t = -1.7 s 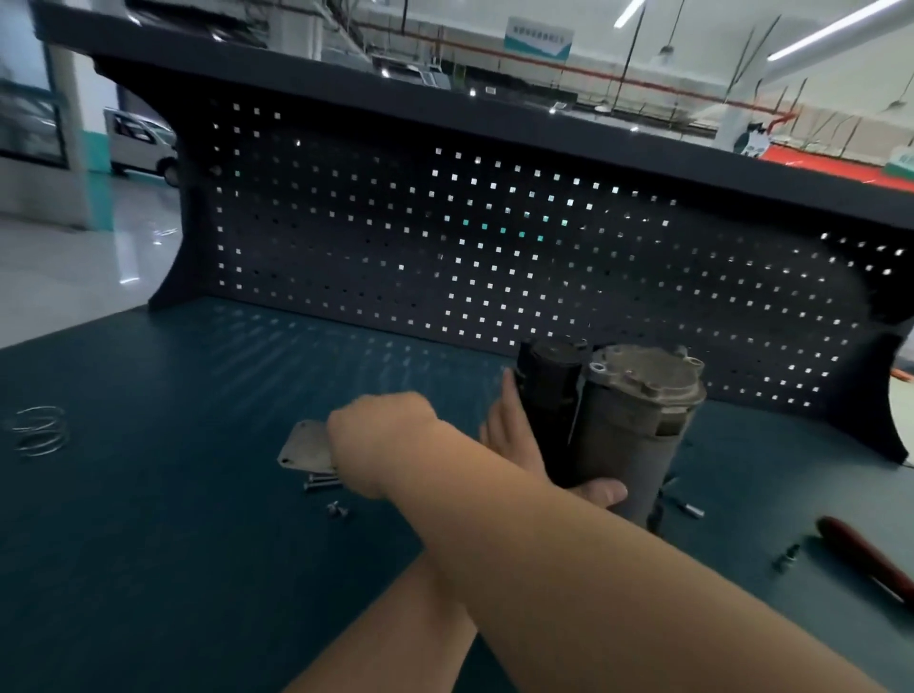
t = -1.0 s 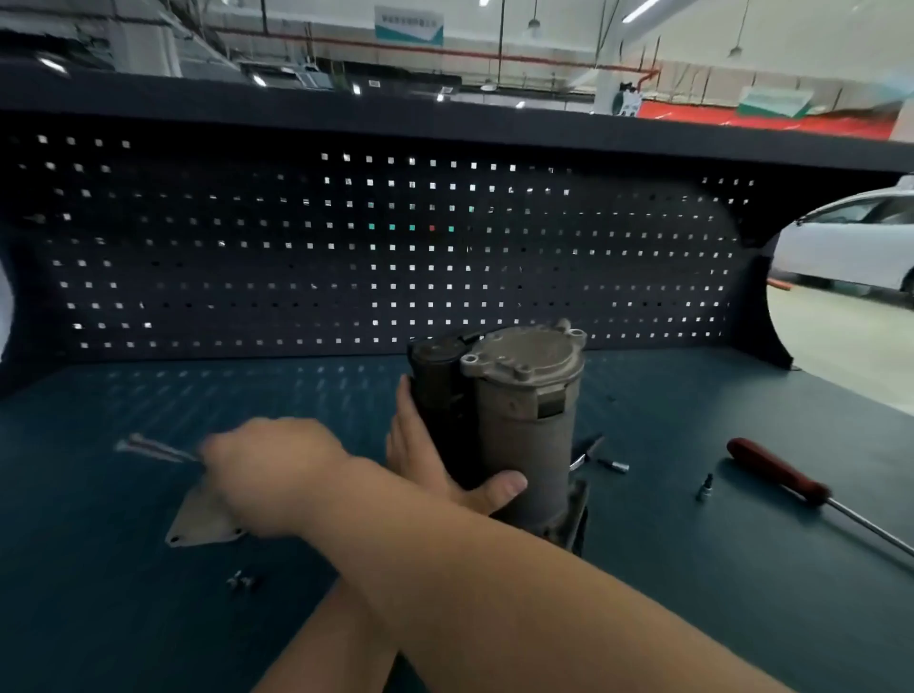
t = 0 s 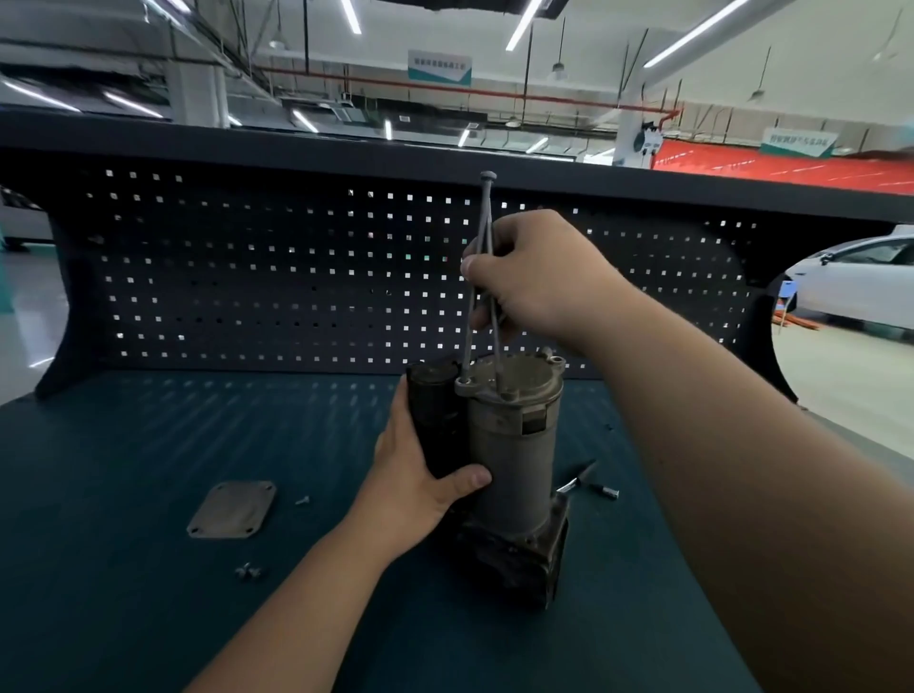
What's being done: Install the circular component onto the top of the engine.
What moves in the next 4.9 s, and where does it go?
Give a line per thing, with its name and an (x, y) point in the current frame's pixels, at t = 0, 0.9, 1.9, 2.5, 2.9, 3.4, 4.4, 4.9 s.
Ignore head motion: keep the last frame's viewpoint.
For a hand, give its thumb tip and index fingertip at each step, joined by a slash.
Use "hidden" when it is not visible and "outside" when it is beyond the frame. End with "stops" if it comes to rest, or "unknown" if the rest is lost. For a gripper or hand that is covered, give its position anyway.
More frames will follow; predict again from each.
long steel bolt: (473, 293) (458, 454) (458, 454) (458, 454) (458, 454) (458, 454) (456, 454) (449, 444)
long steel bolt: (491, 286) (575, 267) (558, 264) (560, 325) (552, 379) stops
right hand: (470, 260)/(466, 271) (575, 218)/(554, 213) (559, 204)/(537, 231) (555, 241)/(549, 235) (511, 244)/(517, 203) (536, 346)/(530, 362) (441, 389)/(462, 365) (438, 355)/(458, 362)

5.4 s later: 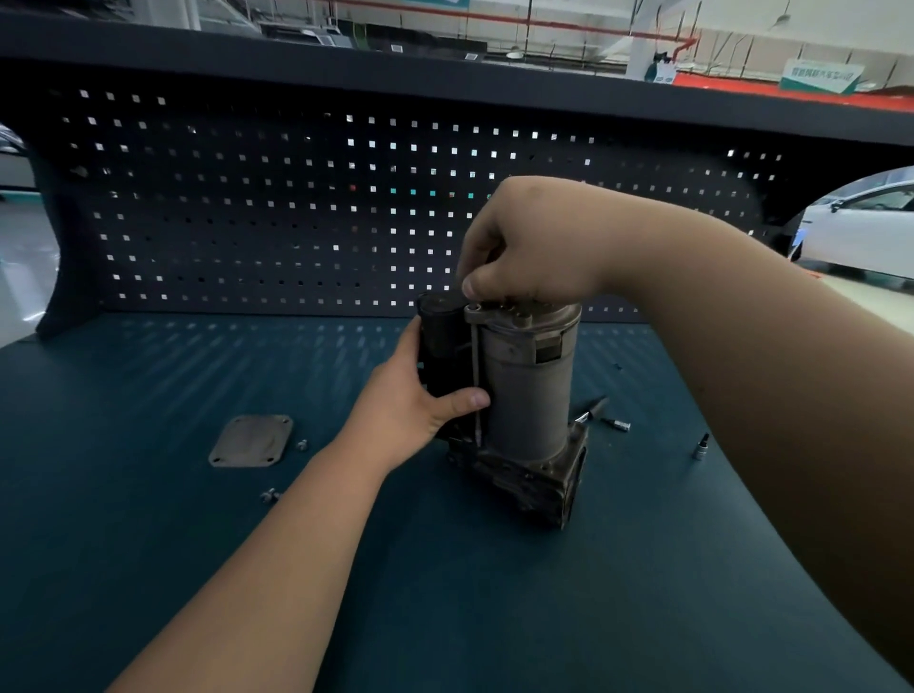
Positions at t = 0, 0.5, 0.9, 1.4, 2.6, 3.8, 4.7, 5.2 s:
long steel bolt: (477, 372) (495, 368) stops
long steel bolt: (576, 317) hidden hidden hidden hidden (586, 342) (588, 347) (594, 352)
left hand: (496, 394)/(441, 308) (517, 392)/(458, 304) (512, 392)/(454, 302) (507, 397)/(456, 307) (501, 385)/(447, 309) (506, 384)/(442, 311) (493, 388)/(444, 314) (494, 388)/(443, 313)
right hand: (458, 284)/(456, 291) (489, 282)/(485, 289) (490, 285)/(483, 289) (489, 286)/(480, 290) (577, 277)/(600, 292) (589, 263)/(573, 272) stops

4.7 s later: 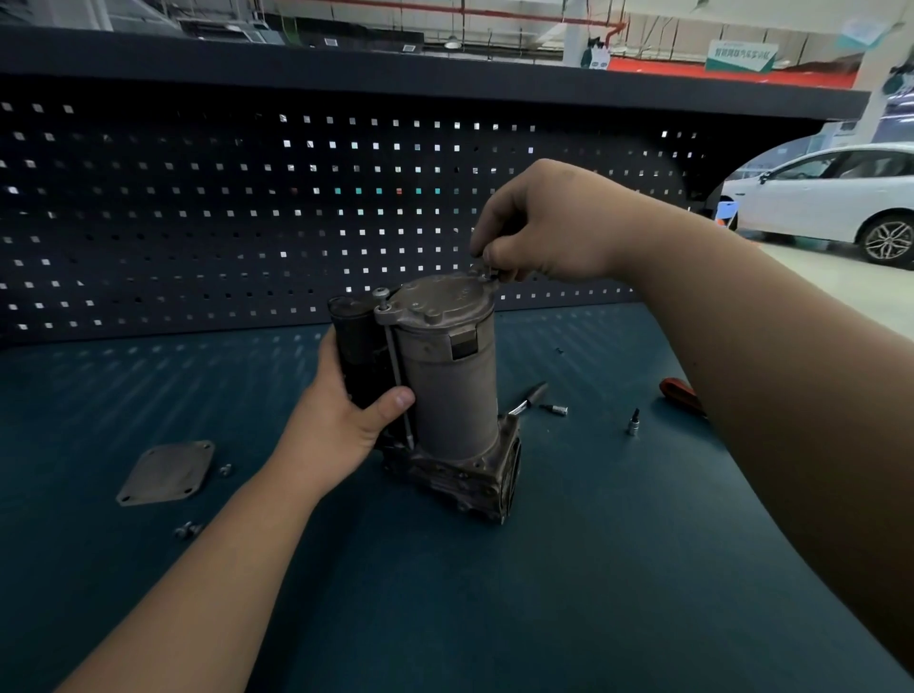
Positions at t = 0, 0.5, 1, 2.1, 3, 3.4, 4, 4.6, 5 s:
long steel bolt: (494, 340) (500, 345) (499, 346) (491, 346) (493, 351) (493, 352) (492, 354) (498, 349) (399, 481)
right hand: (491, 252)/(471, 261) (493, 254)/(471, 265) (490, 256)/(476, 264) (495, 250)/(474, 260) (491, 252)/(472, 264) (492, 254)/(475, 262) (487, 256)/(470, 266) (453, 238)/(514, 255) (462, 215)/(520, 255)

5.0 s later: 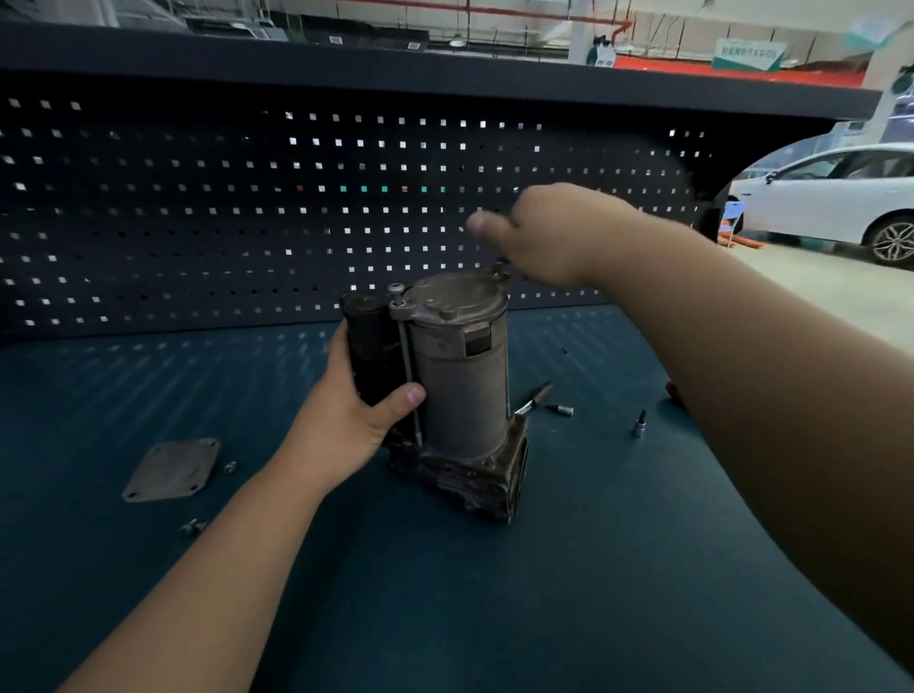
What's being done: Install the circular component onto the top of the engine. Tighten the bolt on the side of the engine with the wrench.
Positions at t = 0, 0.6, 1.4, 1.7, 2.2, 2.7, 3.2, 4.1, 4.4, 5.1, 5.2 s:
grey cylindrical engine assembly: (453, 394) (411, 409) (485, 399) (425, 417) (325, 466) (329, 456) (326, 444) (326, 433) stops
ratchet wrench with black handle: (531, 402) (531, 402) (531, 402) (531, 402) (524, 409) (529, 364) (567, 447) (583, 428) (569, 415) (591, 357) (584, 371)
left hand: (423, 383)/(366, 310) (374, 312)/(361, 303) (500, 456)/(463, 340) (445, 456)/(413, 373) (308, 576)/(315, 447) (349, 514)/(353, 398) (360, 487)/(351, 386) (494, 392)/(465, 426) (485, 378)/(443, 410) (460, 434)/(438, 385) (445, 422)/(428, 380)
right hand: (470, 213)/(529, 254) (409, 460)/(425, 398) (504, 382)/(508, 386) (465, 424)/(460, 415) (538, 401)/(528, 398) (516, 361)/(518, 368) (539, 394)/(534, 396) (572, 421)/(539, 368) (565, 405)/(541, 353) (534, 397)/(531, 400) (526, 414)/(525, 415)

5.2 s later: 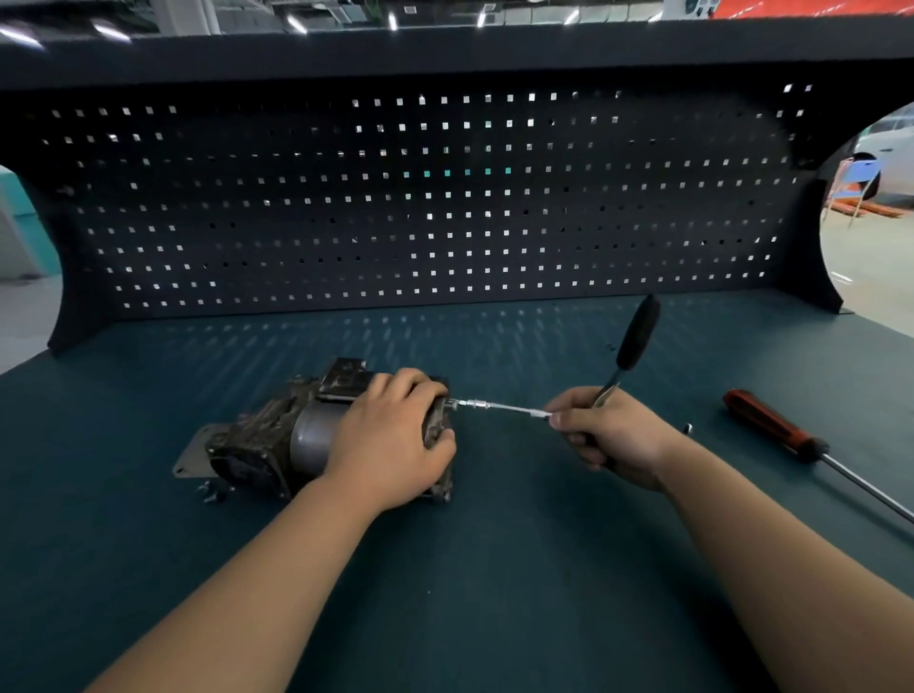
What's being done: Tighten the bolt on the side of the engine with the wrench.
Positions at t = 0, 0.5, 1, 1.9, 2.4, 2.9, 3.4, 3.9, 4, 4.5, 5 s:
grey cylindrical engine assembly: (328, 436) (332, 429) (332, 426) (334, 425) (278, 431) (267, 431) (264, 428) (256, 432) (255, 431) (258, 431) (278, 437)
long steel bolt: (343, 399) (343, 399) (350, 390) (362, 377) (276, 392) (267, 385) (284, 378) (258, 383) (269, 380) (255, 373) (255, 390)
ratchet wrench with black handle: (614, 381) (619, 361) (615, 377) (607, 439) (547, 434) (528, 358) (526, 340) (520, 420) (519, 403) (521, 350) (565, 427)
left hand: (453, 428)/(443, 382) (447, 407)/(435, 370) (448, 409)/(436, 369) (448, 408)/(437, 366) (393, 409)/(390, 367) (383, 410)/(387, 369) (437, 389)/(430, 376) (427, 385)/(421, 380) (428, 384)/(421, 380) (390, 404)/(366, 368) (415, 431)/(405, 392)
right hand: (547, 423)/(544, 424) (563, 396)/(560, 399) (555, 392)/(550, 391) (554, 380)/(563, 381) (500, 384)/(507, 380) (479, 389)/(483, 399) (499, 345)/(498, 386) (477, 383)/(480, 368) (474, 384)/(477, 387) (474, 374)/(478, 405) (506, 403)/(507, 409)

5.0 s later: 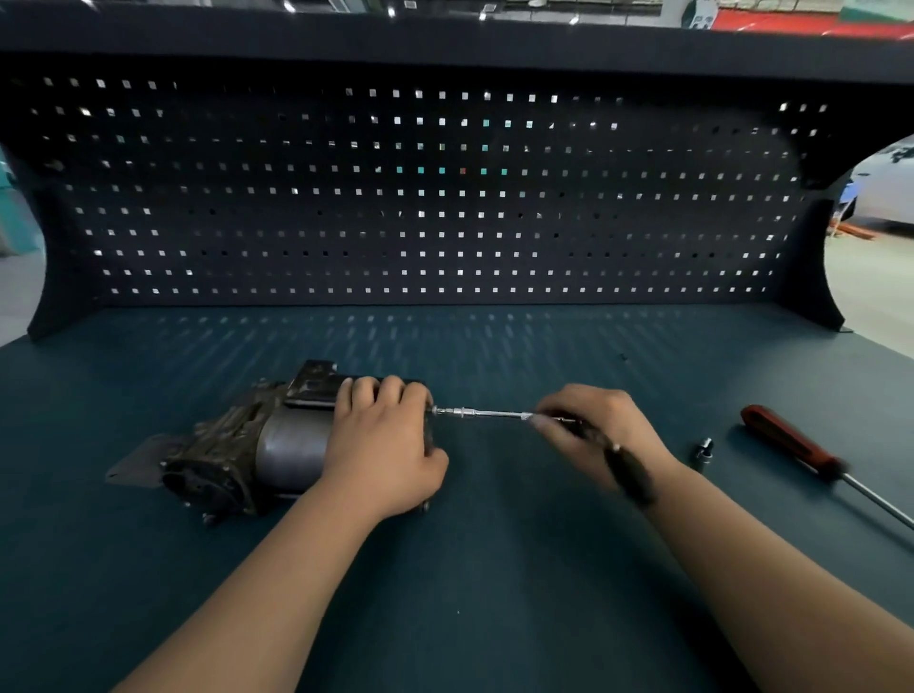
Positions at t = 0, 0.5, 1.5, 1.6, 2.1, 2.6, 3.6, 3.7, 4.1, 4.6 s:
long steel bolt: (323, 404) (365, 410) stops
ratchet wrench with black handle: (606, 443) (610, 372) (612, 430) (610, 402) (612, 392) (606, 481) (611, 466) (611, 486) (608, 435) (612, 382)
left hand: (438, 440)/(427, 398) (489, 423)/(476, 408) (479, 429)/(480, 396) (479, 430)/(479, 398) (487, 418)/(475, 411) (487, 419)/(476, 412) (491, 415)/(480, 411) (492, 413)/(480, 410) (486, 432)/(481, 405) (499, 427)/(477, 412)
right hand: (534, 414)/(536, 420) (558, 377)/(553, 414) (574, 436)/(569, 417) (576, 422)/(571, 424) (575, 416)/(566, 409) (550, 436)/(546, 418) (546, 424)/(548, 433) (546, 443)/(547, 424) (552, 404)/(546, 430) (560, 373)/(539, 429)

